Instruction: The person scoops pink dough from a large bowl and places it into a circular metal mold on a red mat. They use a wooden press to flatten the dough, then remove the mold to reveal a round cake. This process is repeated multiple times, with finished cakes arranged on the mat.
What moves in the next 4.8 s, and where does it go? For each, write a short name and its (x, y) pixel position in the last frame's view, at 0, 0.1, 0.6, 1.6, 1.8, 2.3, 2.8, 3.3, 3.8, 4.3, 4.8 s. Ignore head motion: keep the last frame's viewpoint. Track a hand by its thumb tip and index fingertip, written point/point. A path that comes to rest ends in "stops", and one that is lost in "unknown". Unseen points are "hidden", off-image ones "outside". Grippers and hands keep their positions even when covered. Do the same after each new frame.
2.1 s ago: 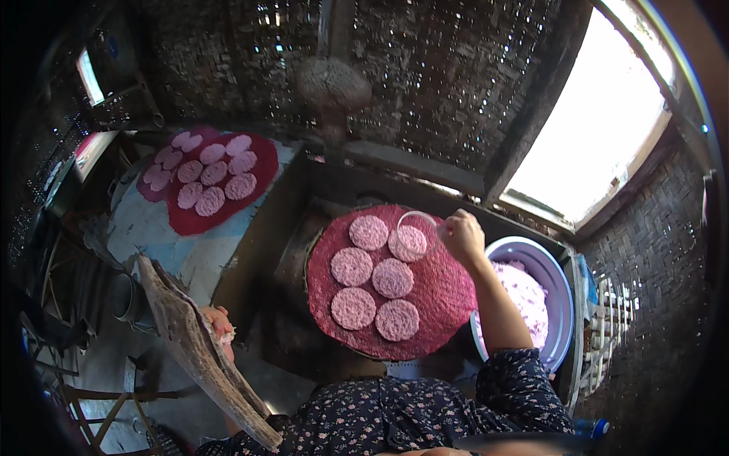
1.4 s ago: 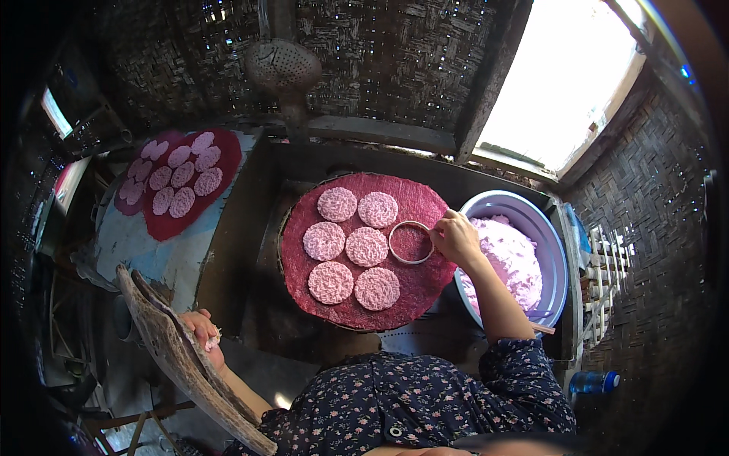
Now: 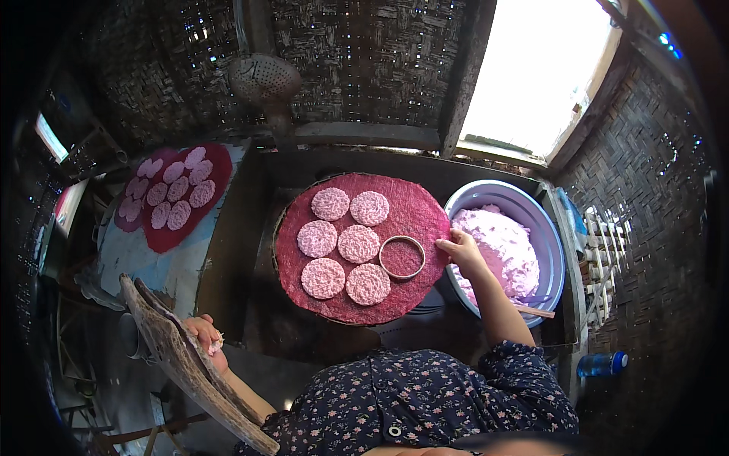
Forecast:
wooden press half with metal barrel: (187, 345) (186, 347) (224, 359) (373, 208) (402, 218) (257, 254) (224, 227) (228, 215) (228, 216) (224, 219) (230, 224)
wooden press half with plunger: (172, 355) (172, 356) (203, 366) (586, 284) (586, 232) (390, 229) (349, 280) (344, 289) (347, 302) (349, 306) (354, 308)
wooden-handled dough spatula: (529, 310) (529, 310) (529, 310) (529, 310) (529, 310) (528, 304) (545, 298) (514, 312) (534, 306) (521, 314) (509, 315)
left hand: (177, 342)/(191, 331) (177, 345)/(194, 333) (224, 354)/(229, 337) (396, 237)/(398, 208) (415, 222)/(440, 197) (269, 249)/(273, 218) (240, 283)/(239, 252) (255, 288)/(242, 259) (255, 302)/(243, 269) (254, 309)/(242, 276) (265, 317)/(248, 281)
right hand: (438, 239)/(437, 233) (440, 245)/(441, 242) (407, 326)/(404, 325) (647, 275)/(667, 253) (642, 290)/(638, 280) (504, 297)/(511, 288) (534, 296)/(533, 296) (505, 315)/(503, 314) (518, 313)/(523, 311) (517, 317)/(515, 316) (500, 316)/(498, 315)

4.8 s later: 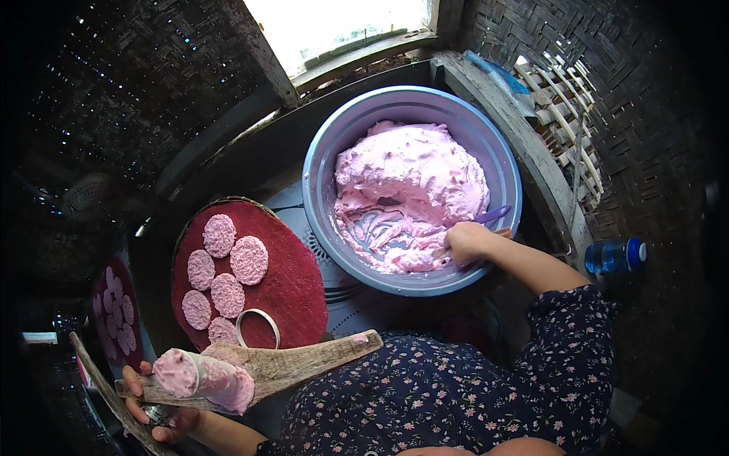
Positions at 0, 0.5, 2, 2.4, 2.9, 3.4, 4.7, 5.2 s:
wooden press half with metal barrel: (111, 398) (112, 398) (306, 264) (326, 235) (320, 225) (323, 230) (309, 249) (296, 199)
wooden press half with plunger: (239, 376) (243, 379) (348, 307) (369, 286) (361, 266) (367, 288) (357, 314) (351, 272)
wooden-handled dough spatula: (468, 244) (464, 250) (410, 241) (430, 362) (426, 279) (424, 360) (359, 357) (380, 240)
left hand: (162, 439)/(149, 413) (166, 442)/(152, 415) (323, 281)/(298, 241) (343, 256)/(317, 215) (338, 242)/(312, 207) (330, 239)/(320, 209) (318, 254)/(312, 223) (307, 209)/(300, 186)
right hand: (456, 253)/(454, 251) (452, 257)/(458, 256) (451, 240)/(431, 208) (362, 335)/(346, 329) (470, 263)/(524, 223) (398, 327)/(409, 320) (339, 333)/(331, 326) (408, 246)/(409, 229)

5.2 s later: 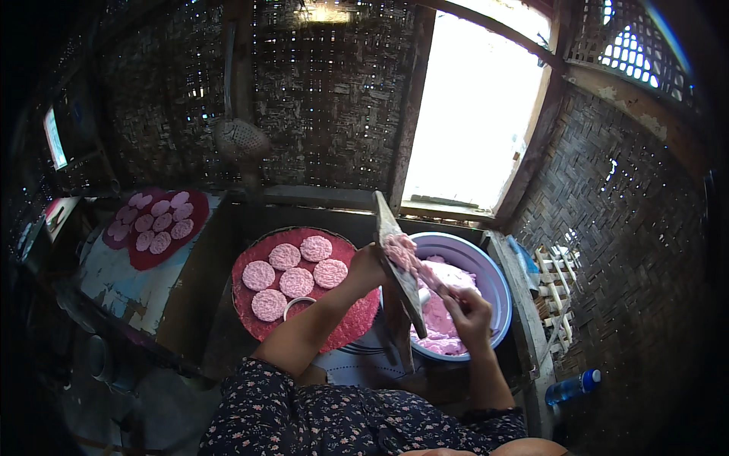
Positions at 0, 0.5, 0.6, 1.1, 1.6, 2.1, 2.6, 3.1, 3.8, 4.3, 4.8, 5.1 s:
wooden press half with metal barrel: (395, 255) (382, 249) (385, 256) (297, 245) (219, 287) (231, 301) (271, 304) (279, 317) (314, 292) (299, 297) (317, 293) (299, 305)
wooden press half with plunger: (398, 315) (388, 323) (394, 326) (355, 318) (315, 312) (239, 268) (273, 277) (318, 270) (332, 258) (311, 269) (324, 267) (311, 282)
wooden-handled dough spatula: (440, 286) (431, 299) (443, 278) (474, 303) hidden hidden hidden hidden (407, 345) stops
left hand: (400, 263)/(400, 251) (386, 260)/(387, 251) (391, 266)/(393, 252) (325, 260)/(326, 245) (233, 277)/(239, 238) (255, 320)/(240, 286) (288, 317)/(283, 294) (187, 271)/(220, 175) (240, 235)/(253, 221) (222, 242)/(233, 231) (244, 244)/(258, 236) (232, 250)/(244, 247)
right hand: (448, 299)/(452, 293) (443, 306)/(448, 299) (449, 291)/(455, 284) (478, 312)/(485, 310) (383, 303)/(308, 313) (281, 343)/(240, 280) (303, 345)/(285, 267) (365, 283)/(326, 309) (378, 260)/(357, 298) (364, 280)/(355, 304) (365, 281)/(359, 292) (354, 300)/(347, 306)

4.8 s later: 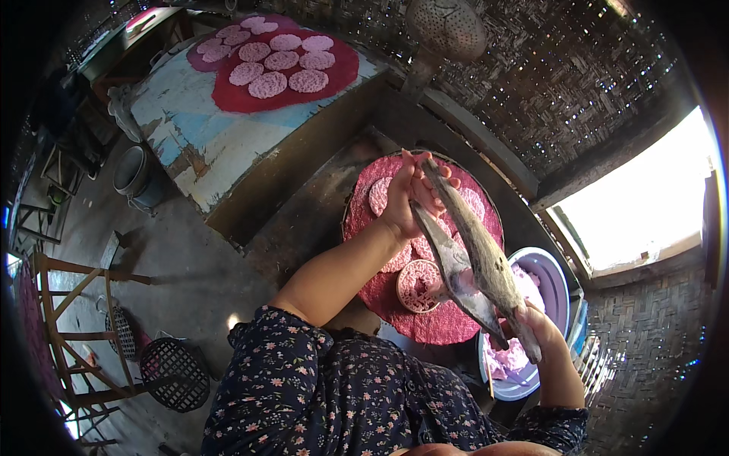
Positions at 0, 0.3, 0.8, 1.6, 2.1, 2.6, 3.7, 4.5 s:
circular ring mold: (420, 286) (420, 286) (420, 286) (417, 284) (418, 282) (424, 282) (474, 299) (474, 299)
wooden press half with metal barrel: (460, 279) (434, 282) (443, 285) (281, 271) (247, 268) (250, 267) (425, 227) (487, 289)
wooden press half with plunger: (486, 258) (463, 266) (469, 270) (236, 247) (197, 259) (204, 253) (468, 231) (509, 275)
left hand: (398, 153)/(425, 156) (380, 153)/(402, 162) (383, 152)/(417, 161) (278, 218)/(296, 227) (281, 267)/(267, 249) (280, 261)/(267, 248) (440, 245)/(439, 217) (440, 166)/(476, 176)
right hand: (520, 312)/(490, 297) (496, 322)/(468, 301) (500, 324)/(473, 307) (448, 274)/(453, 276) (444, 275)/(449, 278) (457, 278)/(459, 280) (493, 319)/(458, 304) (536, 302)/(513, 311)

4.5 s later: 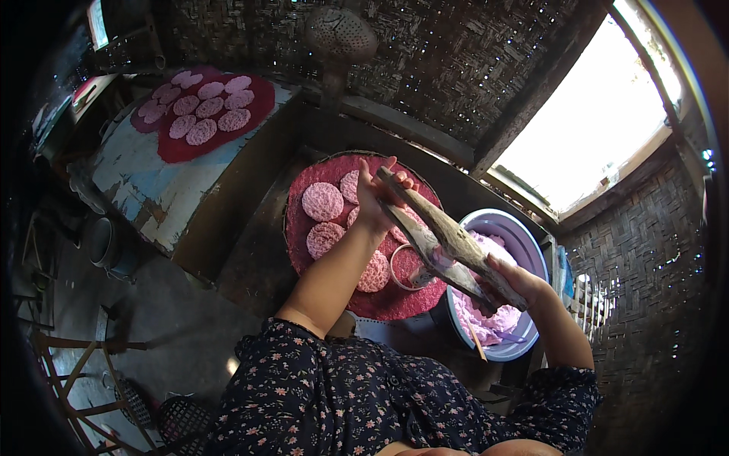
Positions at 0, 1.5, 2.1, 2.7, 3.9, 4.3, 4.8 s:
wooden press half with metal barrel: (436, 256) (420, 253) (417, 225) (254, 277) (255, 282) (256, 289) (244, 291)
wooden press half with plunger: (453, 237) (431, 240) (434, 216) (224, 255) (222, 259) (222, 264) (212, 269)
left hand: (360, 160)/(394, 159) (350, 159)/(377, 165) (389, 181)/(416, 170) (260, 222)/(268, 243) (261, 229)/(274, 260) (260, 232)/(273, 264) (246, 255)/(245, 265)
right hand: (489, 254)/(473, 272) (466, 263)/(467, 290) (469, 258)/(451, 277) (438, 294)/(431, 279) (430, 268)/(436, 269) stops

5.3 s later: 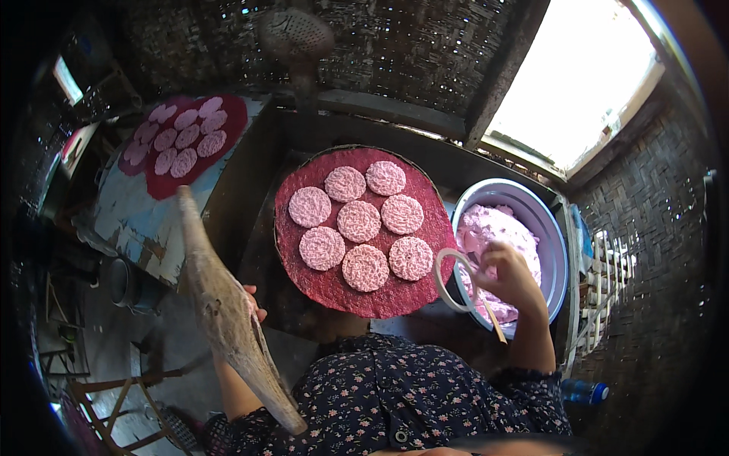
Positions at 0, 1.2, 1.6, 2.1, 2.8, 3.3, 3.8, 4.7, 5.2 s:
wooden press half with metal barrel: (256, 323) (304, 289) stops
wooden press half with plunger: (227, 312) (313, 280) stops
red mat with pink cakes: (363, 230) (362, 227) (365, 223) (312, 197) (136, 171) (124, 179) stops
plain red mat: hidden (160, 263) (160, 263) (160, 263) (160, 263) (160, 263) (154, 252) (127, 327) (121, 310)
left hand: (224, 309)/(237, 288) (268, 194)/(266, 196) (296, 178)/(292, 176) (254, 137)/(249, 136) (103, 182)/(100, 185) (143, 275)/(143, 276) (183, 246)/(179, 254) (121, 344)/(115, 320) (113, 272)/(119, 243)
right hand: (474, 282)/(480, 278) (442, 263)/(450, 239) (442, 265)/(450, 236) (442, 227)/(439, 182) (170, 139)/(166, 124) (190, 177)/(184, 150) (357, 312)/(378, 269) (355, 352)/(350, 327) (199, 371)/(172, 318)

